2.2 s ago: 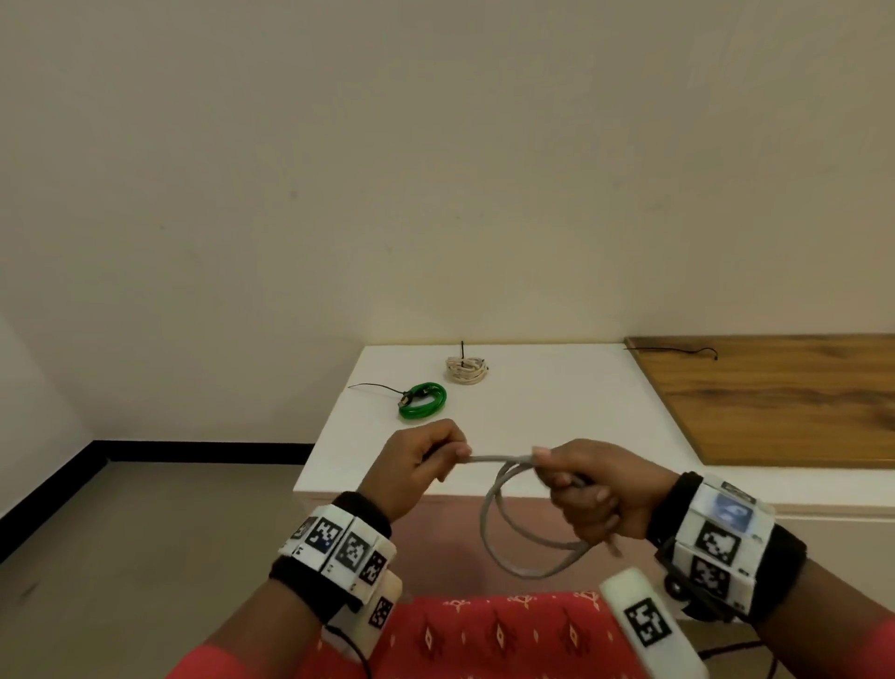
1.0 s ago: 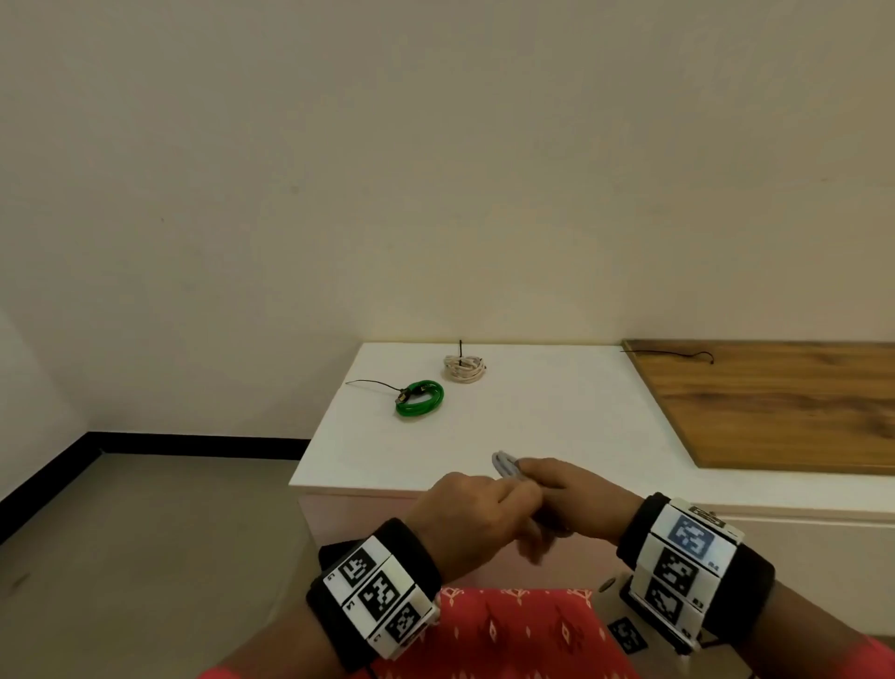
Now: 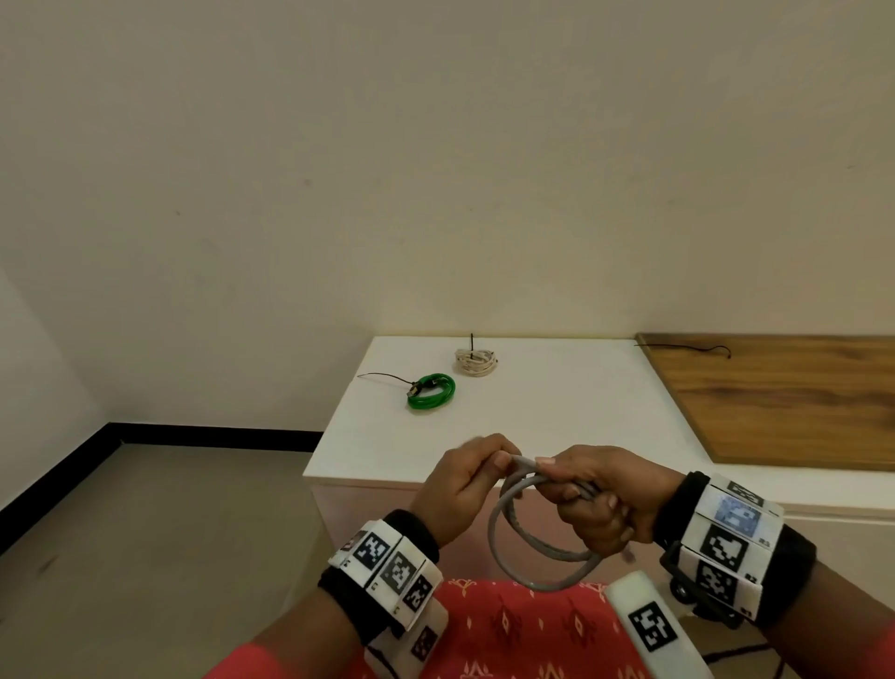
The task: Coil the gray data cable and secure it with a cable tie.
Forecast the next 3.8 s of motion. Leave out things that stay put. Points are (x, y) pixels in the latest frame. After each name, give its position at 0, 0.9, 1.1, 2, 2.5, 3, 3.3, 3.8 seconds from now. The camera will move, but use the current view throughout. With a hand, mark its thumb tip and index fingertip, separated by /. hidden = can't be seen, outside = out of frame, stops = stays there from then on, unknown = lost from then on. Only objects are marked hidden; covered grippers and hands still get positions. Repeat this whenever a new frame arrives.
gray data cable: (538, 526) (527, 508) (530, 506) (529, 495) (521, 496) (532, 475) (529, 478) (526, 457)
left hand: (511, 441)/(523, 464) (507, 444)/(507, 458) (495, 438)/(520, 455) (500, 439)/(514, 476) (491, 421)/(505, 469) (493, 437)/(528, 459) (485, 432)/(515, 457) (491, 414)/(505, 438)
right hand: (526, 450)/(573, 486) (539, 432)/(568, 476) (543, 431)/(572, 475) (536, 412)/(554, 463) (533, 416)/(545, 465) (558, 409)/(563, 451) (551, 415)/(556, 455) (548, 408)/(535, 436)

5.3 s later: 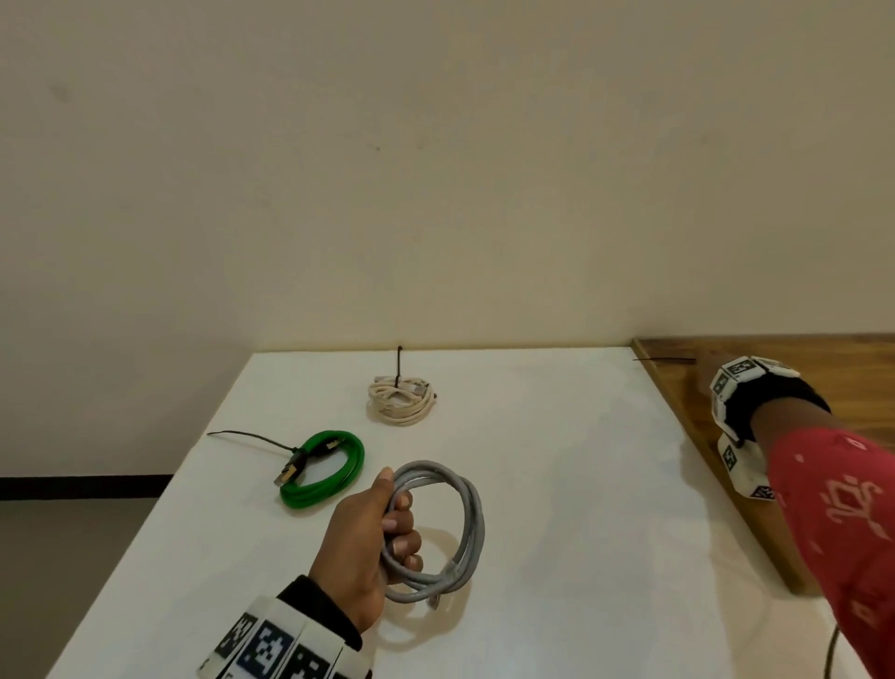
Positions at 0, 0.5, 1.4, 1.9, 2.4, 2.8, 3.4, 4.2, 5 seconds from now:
gray data cable: (434, 532) (424, 523) (367, 662) outside outside outside outside outside outside
black cable tie: (678, 360) (671, 358) (594, 609) outside outside outside outside outside outside
left hand: (388, 465)/(401, 503) (379, 465)/(394, 499) (288, 565)/(308, 639) outside outside outside outside outside outside
right hand: (714, 403)/(706, 372) (715, 418)/(714, 404) (577, 673)/outside outside outside outside unknown

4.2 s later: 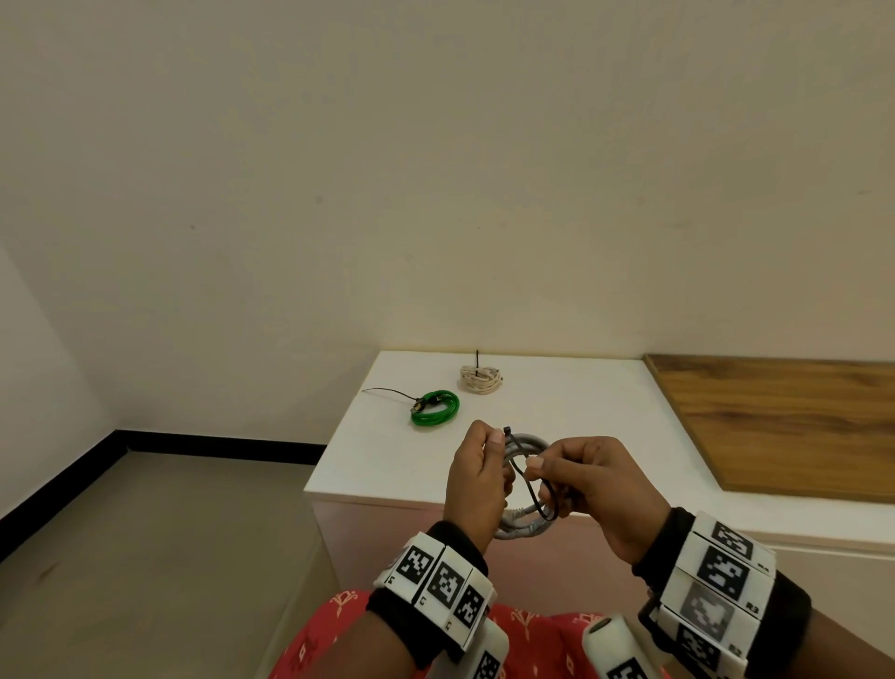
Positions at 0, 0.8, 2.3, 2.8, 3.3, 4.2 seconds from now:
gray data cable: (526, 487) (526, 489) (561, 566) (558, 545) (549, 548) (517, 470)
black cable tie: (531, 487) (532, 488) (589, 451) (565, 422) (565, 411) (477, 375)
left hand: (497, 429)/(502, 456) (499, 431)/(505, 457) (563, 513)/(558, 529) (550, 475)/(554, 506) (556, 497)/(552, 508) (506, 424)/(504, 436)
right hand: (526, 462)/(526, 481) (528, 463)/(524, 479) (615, 375)/(624, 397) (555, 438)/(548, 452) (558, 432)/(560, 452) (535, 477)/(533, 462)

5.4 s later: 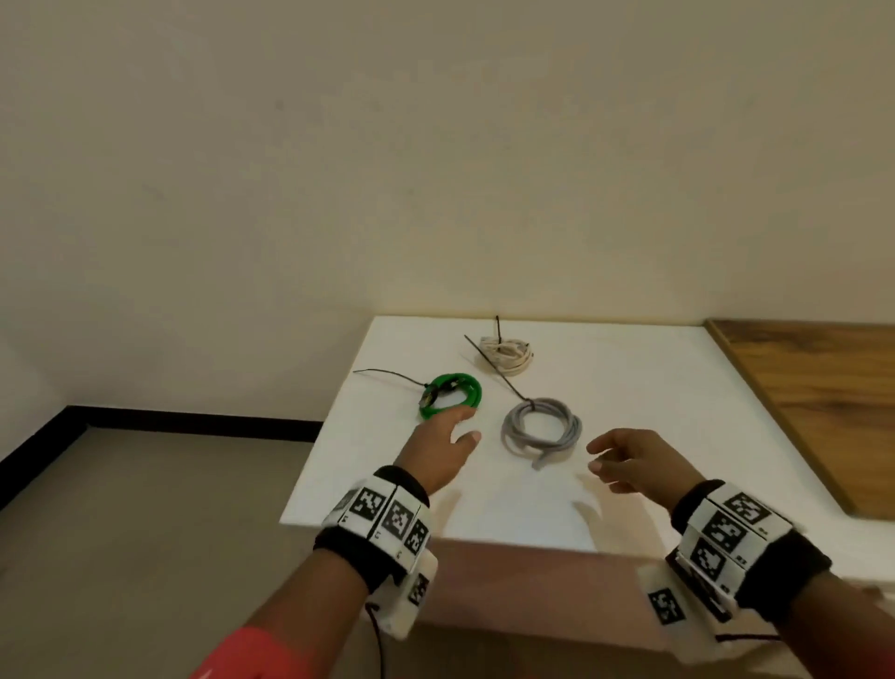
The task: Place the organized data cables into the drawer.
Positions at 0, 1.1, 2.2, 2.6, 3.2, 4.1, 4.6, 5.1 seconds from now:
gray data cable: (543, 426) (543, 426) (543, 426) (543, 426) (543, 426) (525, 443) (528, 561) (508, 627)
black cable tie: (498, 371) (498, 371) (498, 371) (498, 371) (498, 371) (495, 389) (460, 496) (484, 592)
green coiled cable: (450, 395) (450, 395) (450, 395) (450, 395) (450, 395) (462, 419) (447, 587) (459, 596)
white drawer: (531, 591) (532, 599) outside outside outside stops
left hand: (474, 429)/(470, 403) (327, 541)/(275, 515) (284, 669)/(249, 668) outside/(261, 672) (448, 426)/(427, 369) (458, 452)/(456, 397) (425, 635)/(460, 550) (442, 635)/(461, 555)
right hand: (588, 465)/(586, 455) (616, 581)/(609, 567) outside outside (572, 451)/(577, 419) (513, 466)/(517, 410) (522, 630)/(502, 524) (513, 672)/(491, 582)

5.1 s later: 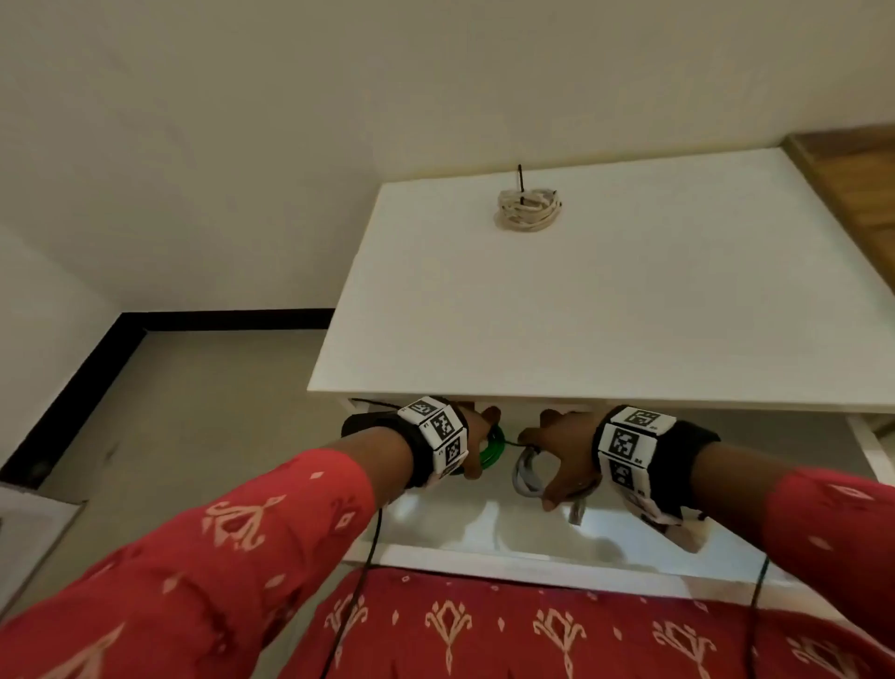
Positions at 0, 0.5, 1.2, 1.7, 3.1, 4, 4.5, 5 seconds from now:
gray data cable: (538, 472) (527, 487) (535, 484) (537, 475) stops
black cable tie: (513, 444) (495, 432) (490, 435) (493, 442) stops
green coiled cable: (488, 447) (485, 473) (469, 498) (462, 493) stops
white coiled cable: (529, 209) (529, 209) (529, 209) (529, 209) (528, 231) (658, 500) (648, 497) (638, 495)
left hand: (473, 478)/(490, 413) (458, 496)/(495, 437) (469, 486)/(494, 436) (513, 438)/(499, 399) (492, 337)/(481, 295) (535, 470)/(528, 428) (530, 475)/(525, 435) (506, 473)/(501, 424)
right hand: (540, 505)/(519, 434) (531, 511)/(513, 439) (532, 488)/(517, 432) (527, 461)/(522, 423) (554, 229)/(563, 224) (666, 486)/(667, 468) unknown

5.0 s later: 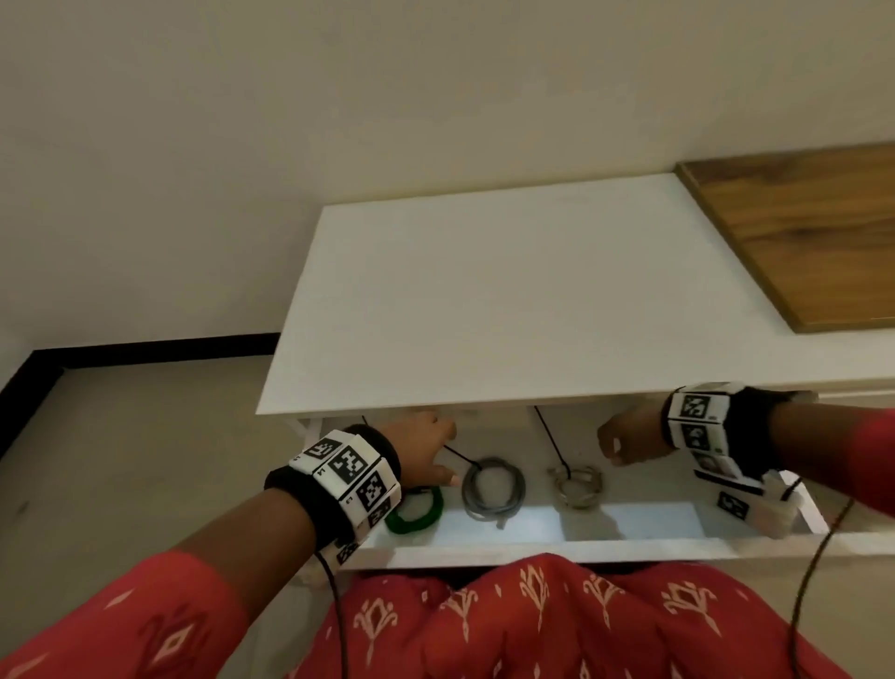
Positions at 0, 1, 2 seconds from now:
white drawer: (559, 550) (551, 528) (513, 439)
left hand: (457, 477)/(450, 432) (397, 530)/(380, 390) (396, 443)/(382, 394)
right hand: (626, 460)/(617, 457) (614, 499)/(611, 421) (597, 447)/(609, 378)

